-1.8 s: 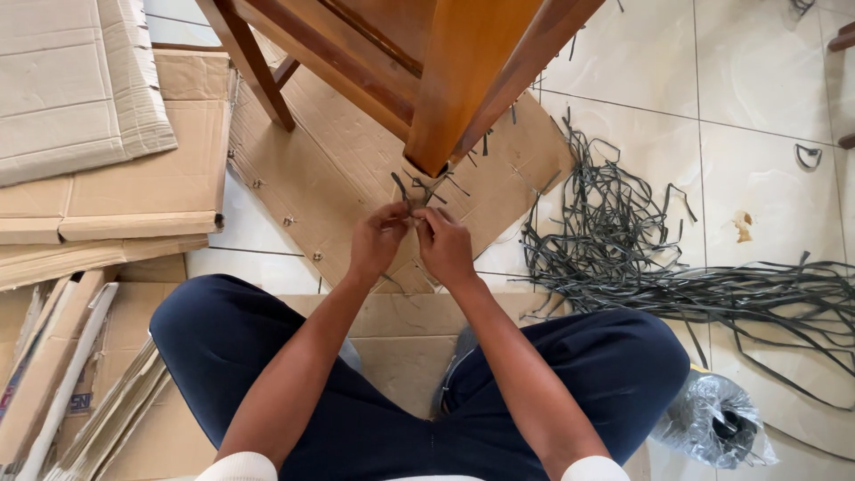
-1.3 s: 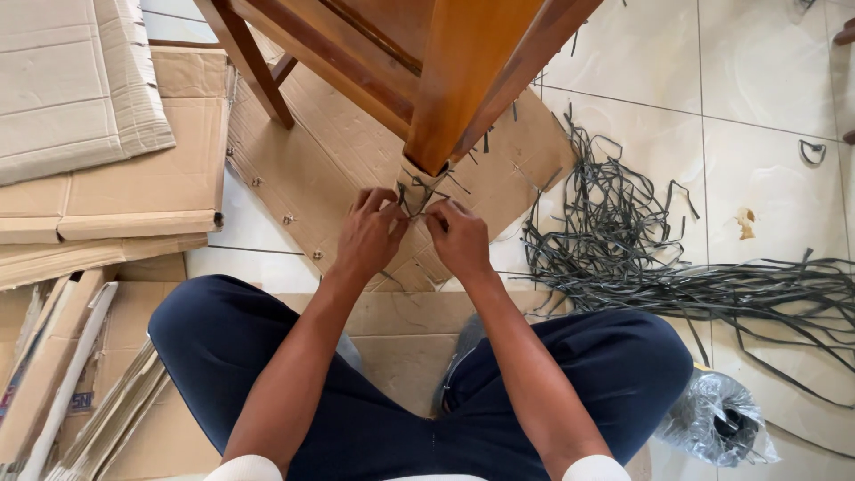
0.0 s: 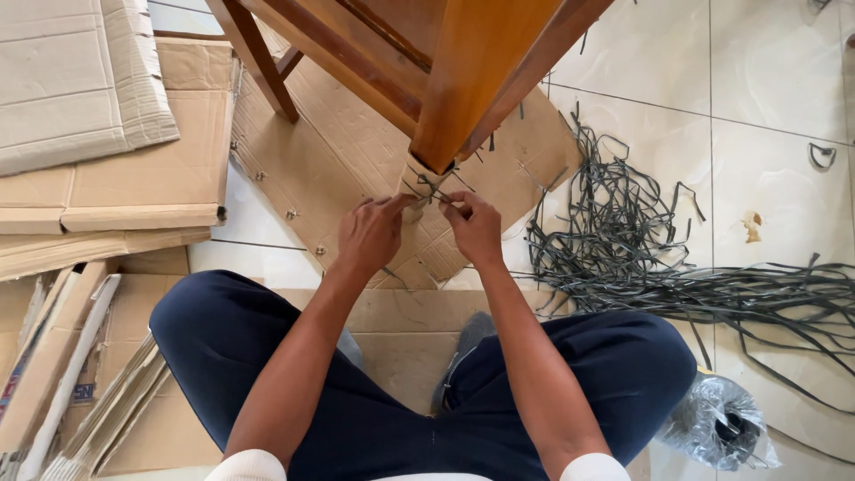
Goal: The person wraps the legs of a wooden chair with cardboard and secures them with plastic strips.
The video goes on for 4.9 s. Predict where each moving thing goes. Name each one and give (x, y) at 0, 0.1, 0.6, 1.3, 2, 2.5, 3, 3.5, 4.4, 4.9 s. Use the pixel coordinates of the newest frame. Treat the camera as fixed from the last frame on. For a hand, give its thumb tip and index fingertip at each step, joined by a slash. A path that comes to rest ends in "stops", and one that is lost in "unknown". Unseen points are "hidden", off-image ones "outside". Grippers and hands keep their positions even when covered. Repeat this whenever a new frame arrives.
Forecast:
left hand: (397, 213)/(412, 198) (397, 215)/(413, 200) (407, 217)/(412, 212) (414, 207)/(420, 196) (418, 207)/(416, 201) (417, 206)/(415, 200) stops
right hand: (443, 205)/(446, 201) (439, 211)/(438, 208) (427, 211)/(422, 199) (428, 213)/(428, 203) (430, 210)/(431, 208) (429, 204)/(432, 199) (427, 213)/(427, 209) (422, 212)/(424, 201) (424, 208)/(425, 203) (428, 213)/(430, 205)

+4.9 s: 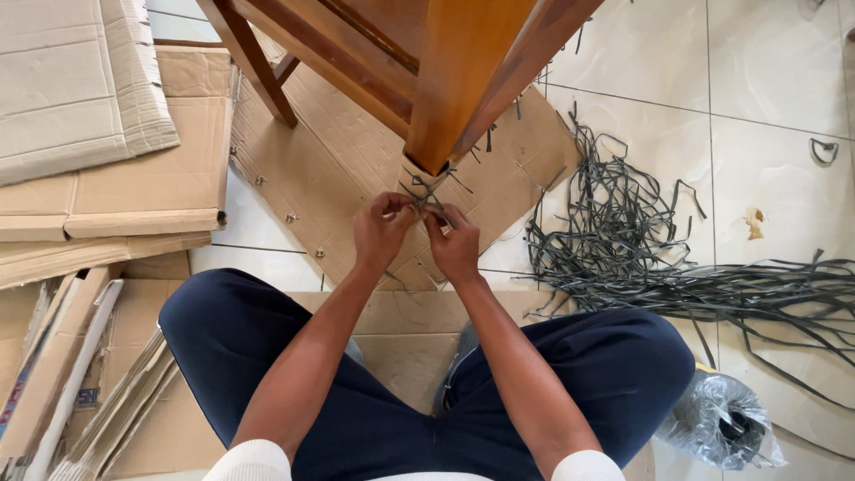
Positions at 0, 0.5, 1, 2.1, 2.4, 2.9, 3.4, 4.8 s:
left hand: (410, 206)/(408, 203) (405, 203)/(403, 198) (414, 200)/(410, 198) (411, 205)/(407, 201) (404, 201)/(403, 196) (405, 194)/(406, 192) (406, 198)/(403, 194) (481, 277)/(479, 269)
right hand: (427, 214)/(428, 206) (435, 215)/(436, 209) (428, 216)/(432, 210) (425, 217)/(428, 214) (426, 219)/(429, 215) (427, 218)/(429, 222) (423, 219)/(421, 224) (465, 269)/(464, 265)

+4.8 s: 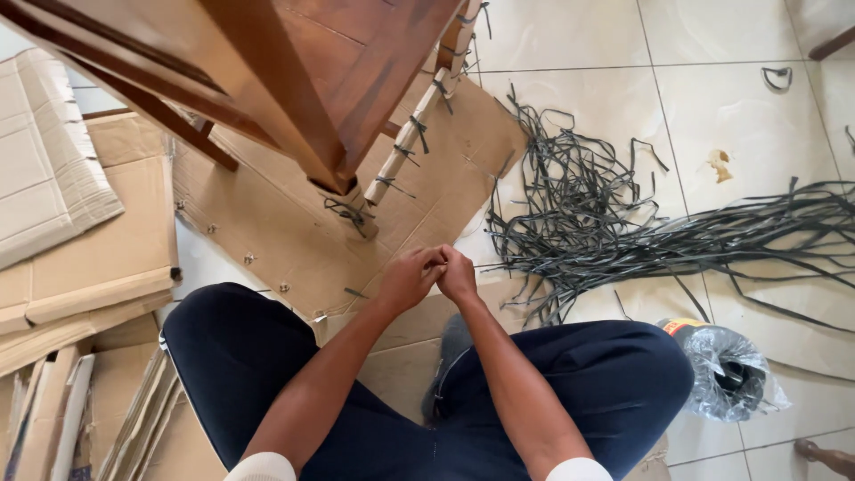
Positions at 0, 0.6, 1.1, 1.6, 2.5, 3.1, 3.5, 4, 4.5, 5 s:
black plastic strip: (497, 179) (497, 179) (497, 179) (470, 196) (408, 236) stops
black plastic strip: hidden hidden hidden hidden (507, 237) (477, 214) (418, 229) (412, 234) (425, 208) (360, 182)
left hand: (443, 268)/(440, 261) (452, 278)/(448, 273) (452, 280)/(447, 273) (445, 269)/(441, 265) (443, 271)/(439, 264) (440, 263)/(437, 255) (424, 242)/(424, 233) (406, 227)/(417, 233) (353, 224)/(349, 225) (331, 181)/(327, 157)
right hand: (434, 262)/(432, 259) (493, 244)/(500, 240) (491, 246)/(491, 238) (470, 240)/(471, 238) (505, 240)/(508, 237) (476, 230)/(474, 219) (427, 238)/(423, 228) (422, 236)/(417, 243) (432, 215)/(428, 221) (380, 179)/(376, 178)

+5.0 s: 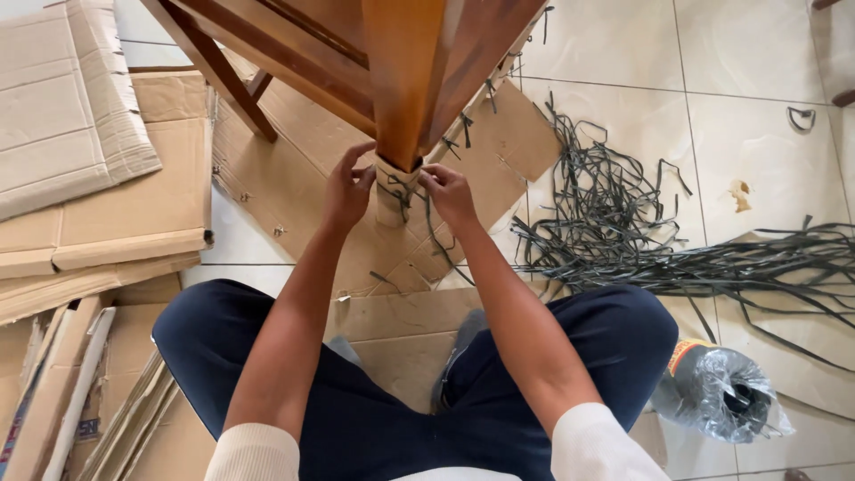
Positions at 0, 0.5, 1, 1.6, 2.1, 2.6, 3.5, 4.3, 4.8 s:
black plastic strip: (401, 174) (377, 192) (398, 189) (396, 204) (403, 212) (399, 218) (393, 212) (387, 210) (386, 208)
left hand: (374, 169)/(374, 145) (374, 175)/(377, 175) (371, 194)/(373, 195) (376, 212)/(377, 217) (389, 216)/(390, 221) (393, 215)/(394, 221) (389, 214)/(394, 219) (389, 216)/(382, 220) (380, 208)/(384, 213)
right hand: (420, 172)/(416, 172) (411, 170)/(405, 176) (423, 192)/(419, 195) (426, 202)/(424, 208) (411, 223)/(414, 228) (396, 234)/(397, 228) (402, 222)/(400, 213) (392, 220)/(391, 213) (396, 216)/(394, 211)

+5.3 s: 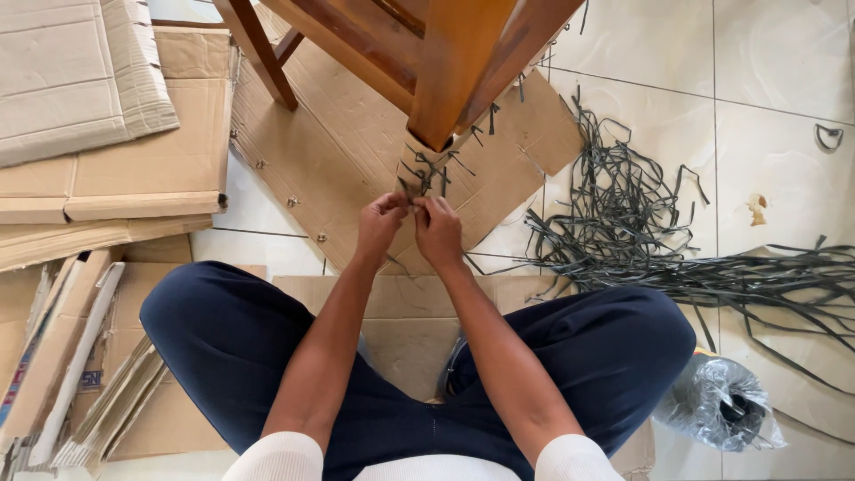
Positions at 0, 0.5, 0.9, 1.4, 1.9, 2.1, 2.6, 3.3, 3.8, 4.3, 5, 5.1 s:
right hand: (419, 207)/(417, 201) (432, 202)/(431, 196) (440, 196)/(444, 194) (431, 206)/(430, 199) (422, 211)/(421, 201) (422, 209)/(422, 202) (418, 207)/(420, 204) (414, 203)/(420, 205) (417, 200)/(423, 199) (414, 207)/(415, 201) stops

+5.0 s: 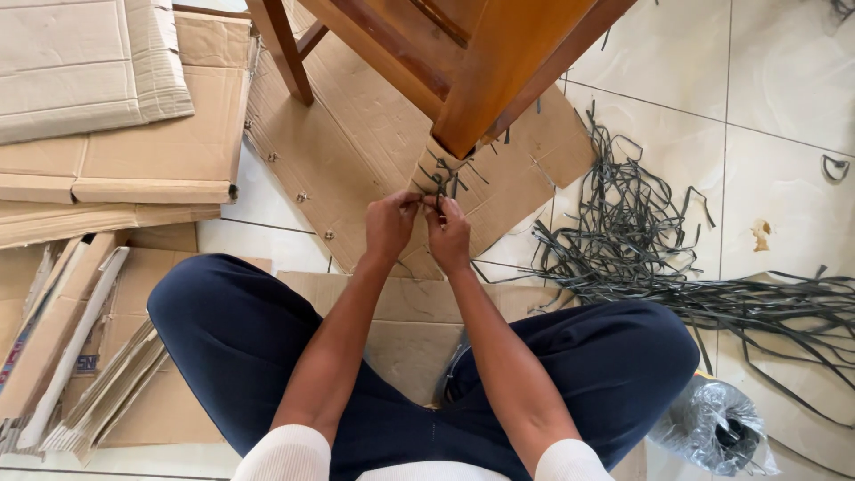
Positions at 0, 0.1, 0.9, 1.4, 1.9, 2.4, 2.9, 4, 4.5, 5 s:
black plastic strip: hidden hidden hidden hidden hidden hidden (540, 244) (457, 226) (438, 223) (440, 185)
left hand: (417, 200)/(418, 196) (415, 199)/(417, 194) (411, 189)/(407, 188) (421, 203)/(418, 195) (432, 218)/(428, 212) (456, 239)/(453, 236) (462, 263)/(458, 261) (452, 226)/(454, 232) (420, 209)/(420, 216) (404, 167)/(406, 164)
right hand: (429, 207)/(427, 199) (428, 208)/(429, 199) (428, 209)/(442, 210) (441, 204)/(452, 199) (489, 205)/(487, 200) (512, 231)/(509, 229) (520, 250)/(530, 244) (470, 231)/(470, 223) (461, 233)/(460, 240) (474, 192)/(469, 198)

